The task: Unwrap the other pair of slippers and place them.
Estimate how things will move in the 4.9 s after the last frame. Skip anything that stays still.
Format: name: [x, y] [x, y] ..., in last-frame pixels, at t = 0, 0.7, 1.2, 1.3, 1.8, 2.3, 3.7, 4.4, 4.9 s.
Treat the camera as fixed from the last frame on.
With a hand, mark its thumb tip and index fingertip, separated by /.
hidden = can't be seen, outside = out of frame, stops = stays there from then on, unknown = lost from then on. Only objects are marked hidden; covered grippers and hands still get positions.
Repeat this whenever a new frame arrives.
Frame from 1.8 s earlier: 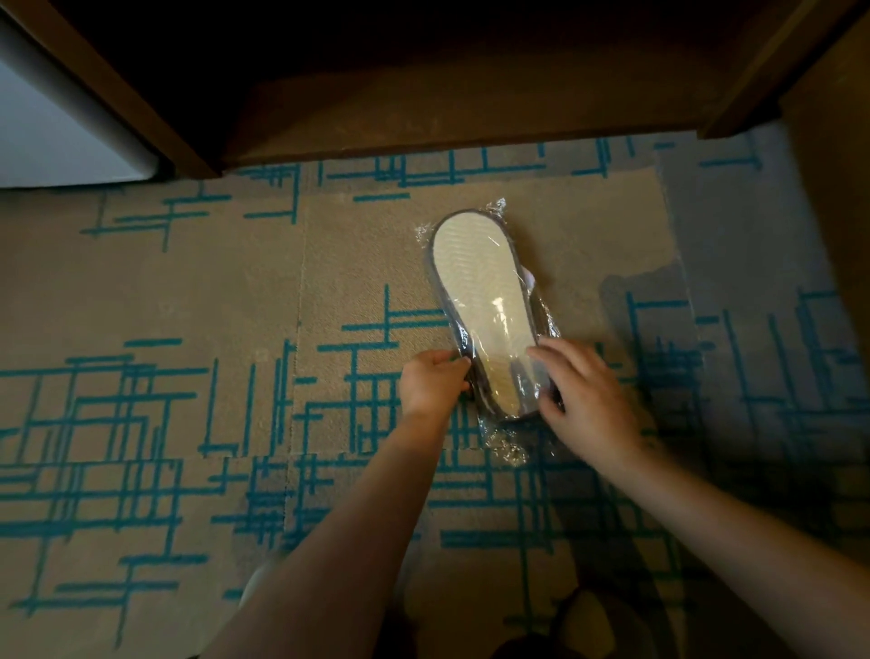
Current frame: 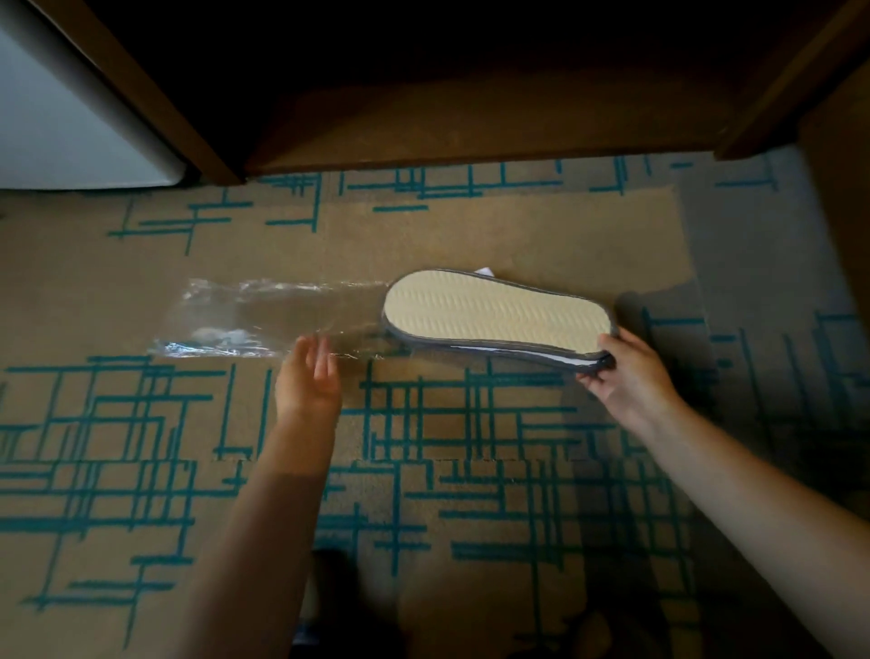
clear plastic wrapper: [272, 321] [249, 283] [210, 261] stops
white slipper with grey trim: [496, 311] [510, 330] [498, 349] [497, 347] [493, 315] [479, 280] [499, 301] [595, 315] [671, 317]
white slipper with grey trim: [500, 355] [512, 375] [507, 393] [504, 390] [493, 361] [498, 369] [522, 371] [614, 391] [696, 395]
left hand: [306, 346]/[323, 344] [353, 333]/[340, 299] [406, 392]/[421, 343] [406, 390]/[419, 344] [399, 310]/[404, 294] [387, 283]/[402, 282] [399, 350]/[448, 315] [480, 324]/[529, 315] [548, 324]/[596, 317]
right hand: [594, 338]/[594, 325] [617, 355]/[610, 334] [597, 365]/[598, 344] [586, 379]/[603, 331] [574, 380]/[601, 314] [478, 406]/[453, 360] [415, 410]/[472, 361] [494, 404]/[553, 366] [566, 404]/[620, 374]

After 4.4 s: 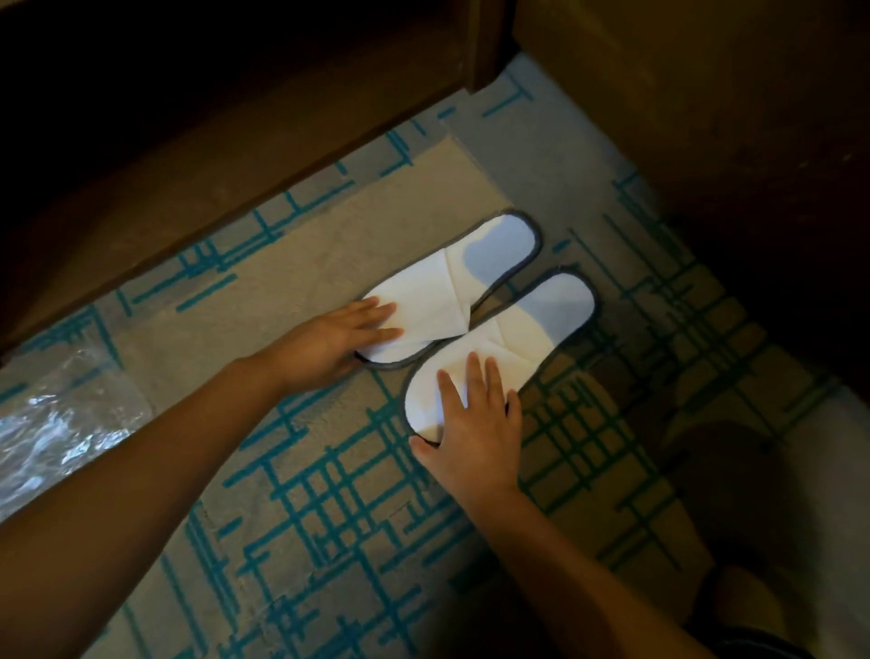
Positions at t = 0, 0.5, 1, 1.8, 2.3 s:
white slipper with grey trim: [449, 289] [511, 254] [529, 244] stops
white slipper with grey trim: [500, 352] [564, 311] [583, 303] stops
left hand: [357, 357]/[395, 323] [418, 318]/[454, 288] [435, 307]/[465, 286] [444, 318]/[470, 286] [425, 388]/[424, 353]
right hand: [409, 430]/[441, 358] [472, 385]/[500, 328] [497, 374]/[512, 326] [497, 390]/[512, 346] [470, 409]/[479, 385]

